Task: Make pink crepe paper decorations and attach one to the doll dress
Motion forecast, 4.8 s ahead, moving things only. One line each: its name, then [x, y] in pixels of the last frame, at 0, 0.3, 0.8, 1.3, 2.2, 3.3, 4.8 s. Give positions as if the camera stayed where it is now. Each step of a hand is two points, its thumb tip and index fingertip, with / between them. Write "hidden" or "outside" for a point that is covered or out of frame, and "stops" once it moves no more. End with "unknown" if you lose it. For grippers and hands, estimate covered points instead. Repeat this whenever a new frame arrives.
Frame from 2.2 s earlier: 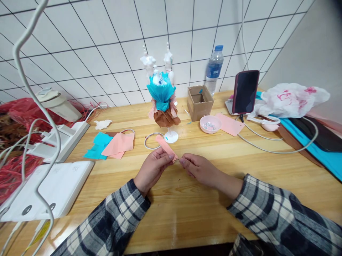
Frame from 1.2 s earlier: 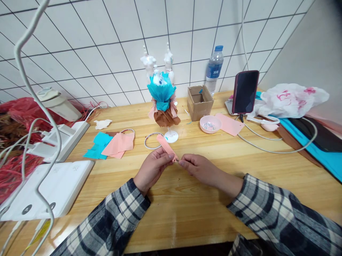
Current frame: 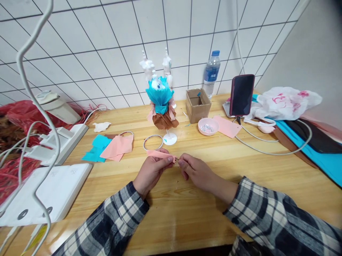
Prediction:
pink crepe paper piece: [160, 155] [159, 154] [164, 150] [165, 151] [165, 151] [163, 153] [149, 145]
black thread snips: [178, 160] [177, 161] [178, 163] [178, 164] [178, 164] [182, 158] [186, 172]
left hand: [175, 158]/[170, 157] [173, 157]/[170, 155] [173, 159]/[172, 157] [175, 160]/[174, 158] [174, 159]/[172, 159] [173, 157]/[172, 158] [157, 148]/[156, 150]
right hand: [178, 161]/[183, 171] [178, 162]/[183, 171] [179, 162]/[186, 171] [178, 163]/[187, 173] [178, 164]/[186, 172] [177, 160]/[180, 170] [189, 173]/[175, 169]

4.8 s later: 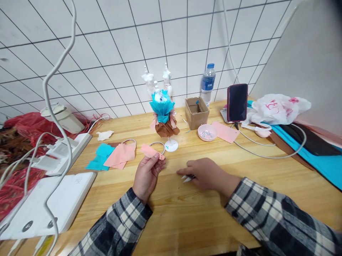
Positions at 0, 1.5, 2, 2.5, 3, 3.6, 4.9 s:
black thread snips: [189, 178] hidden hidden [202, 162] stops
left hand: [160, 155]/[159, 158] [163, 153]/[163, 156] [163, 153]/[164, 156] [164, 154]/[164, 156] stops
right hand: [191, 179]/[177, 175] [190, 155]/[180, 145] [193, 156]/[185, 145] [191, 172]/[179, 169] [191, 176]/[182, 165] [185, 168]/[185, 171] [183, 153]/[182, 155]

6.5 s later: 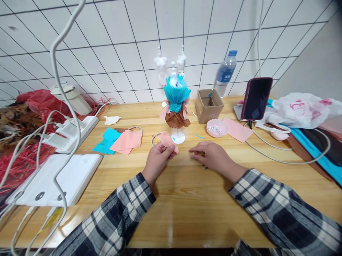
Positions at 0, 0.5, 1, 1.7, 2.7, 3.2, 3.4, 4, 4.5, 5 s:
pink crepe paper piece: [168, 141] [170, 141] [170, 142] [185, 152] [187, 160] [187, 156] [192, 159] [190, 154] [190, 154] [190, 151]
left hand: [177, 146]/[177, 150] [179, 146]/[179, 151] [178, 145]/[179, 151] [188, 157]/[194, 162] [188, 164]/[190, 166] [186, 157]/[184, 159] [188, 160]/[187, 162] [181, 152]/[180, 155] [181, 152]/[180, 154] [179, 150]/[177, 147]
right hand: [192, 155]/[190, 153] [213, 112]/[211, 111] [216, 106]/[215, 106] [189, 156]/[191, 153] [186, 159]/[188, 168] [191, 152]/[190, 154] [186, 161]/[190, 155] [199, 156]/[197, 148] [196, 152]/[194, 146] [202, 143]/[199, 146]

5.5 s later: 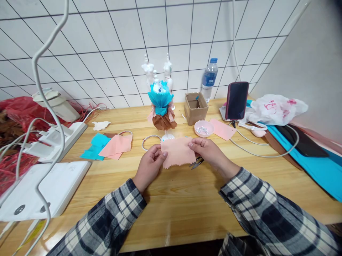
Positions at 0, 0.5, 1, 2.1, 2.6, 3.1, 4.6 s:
pink crepe paper piece: [178, 153] [177, 166] [177, 165] [176, 155] [175, 159] [169, 154] [164, 147]
black thread snips: [198, 163] [198, 163] [198, 163] [198, 163] [198, 163] [198, 161] [176, 159]
left hand: [168, 152]/[167, 148] [171, 157]/[169, 147] [172, 158]/[169, 159] [178, 167]/[178, 153] [179, 166]/[180, 153] [172, 158]/[174, 147] [170, 155]/[167, 143]
right hand: [187, 144]/[187, 148] [182, 153]/[186, 159] [182, 153]/[187, 159] [185, 147]/[185, 150] [183, 150]/[184, 153] [198, 164]/[193, 156] [177, 161]/[178, 167]

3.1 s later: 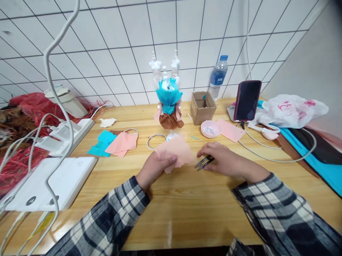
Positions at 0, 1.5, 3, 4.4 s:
pink crepe paper piece: [175, 153] [170, 145] [171, 146] [175, 147]
black thread snips: [205, 162] [183, 159] [183, 160] [202, 148]
left hand: [179, 158]/[180, 147] [176, 154]/[173, 142] [177, 154]/[174, 142] [180, 157]/[181, 147]
right hand: [205, 165]/[200, 157] [183, 161]/[184, 167] [182, 162]/[184, 168] [191, 152]/[191, 154]

